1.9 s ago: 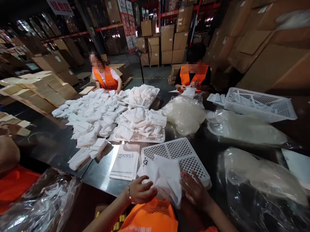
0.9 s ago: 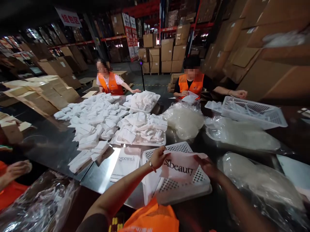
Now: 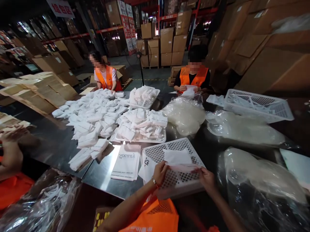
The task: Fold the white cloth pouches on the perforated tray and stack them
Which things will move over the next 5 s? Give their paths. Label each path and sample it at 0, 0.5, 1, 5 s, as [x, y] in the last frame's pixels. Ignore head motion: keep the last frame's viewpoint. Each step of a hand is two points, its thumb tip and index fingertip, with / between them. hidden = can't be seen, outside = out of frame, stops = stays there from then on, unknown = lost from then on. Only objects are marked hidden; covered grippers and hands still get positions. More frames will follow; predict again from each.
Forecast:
white logo pouch: [147, 169] [147, 169] [147, 169] [178, 164]
left hand: [168, 165]/[170, 169] [163, 158]/[165, 162] [161, 157]/[162, 156] [170, 180]/[167, 170]
right hand: [196, 167]/[192, 172] [192, 159]/[191, 165] [190, 158]/[190, 163] [208, 178]/[204, 173]

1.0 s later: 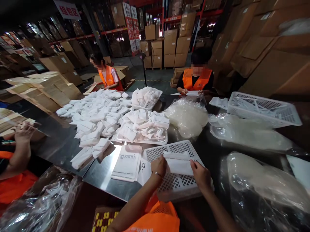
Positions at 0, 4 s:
white logo pouch: [145, 172] [179, 167]
left hand: [162, 159]/[163, 158] [171, 183]/[168, 172]
right hand: [191, 161]/[191, 166] [210, 182]/[206, 177]

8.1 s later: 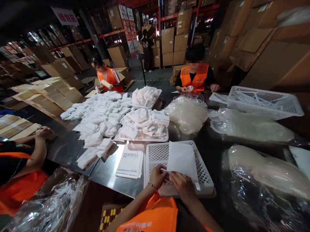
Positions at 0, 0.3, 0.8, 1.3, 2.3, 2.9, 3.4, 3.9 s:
white logo pouch: [182, 162] [183, 162] [181, 166] [181, 168] [181, 164] [180, 165] [180, 168] [179, 167]
left hand: [169, 171]/[166, 170] [170, 173]/[167, 168] [167, 174]/[164, 167] [161, 168]/[169, 161] [170, 172]/[175, 170] [172, 178]/[171, 180] [168, 185]/[170, 185] [156, 172]/[163, 169]

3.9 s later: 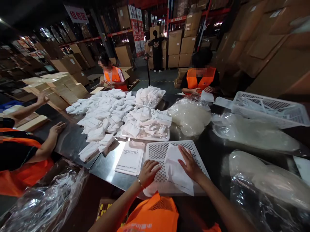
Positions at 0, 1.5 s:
left hand: [156, 170]/[162, 168] [166, 156]/[166, 159]
right hand: [180, 160]/[179, 148] [191, 161]/[192, 166]

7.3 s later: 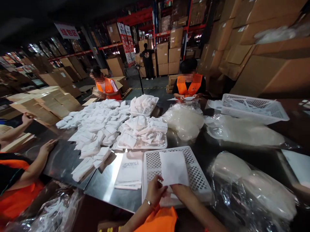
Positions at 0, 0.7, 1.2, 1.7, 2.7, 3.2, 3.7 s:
white logo pouch: [174, 169] [177, 171] [178, 174] [178, 175] [174, 172] [175, 166] [175, 169]
left hand: [166, 186]/[163, 181] [169, 187]/[160, 183] [165, 193]/[168, 193] [169, 176]/[178, 169] [167, 190]/[176, 182] [163, 167]/[166, 175] [161, 166]/[163, 170]
right hand: [171, 184]/[172, 188] [171, 192]/[169, 196] unknown

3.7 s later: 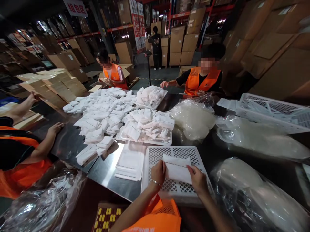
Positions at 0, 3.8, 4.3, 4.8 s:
white logo pouch: [130, 160] [175, 172] [184, 181] [188, 177]
translucent round pad: hidden [264, 217] [268, 220] [227, 208]
left hand: [163, 162]/[164, 167] [166, 176]/[170, 173] [179, 187]/[179, 188] [181, 194]/[190, 186]
right hand: [187, 166]/[189, 173] [247, 198]/[246, 197] [237, 203]/[234, 201] unknown

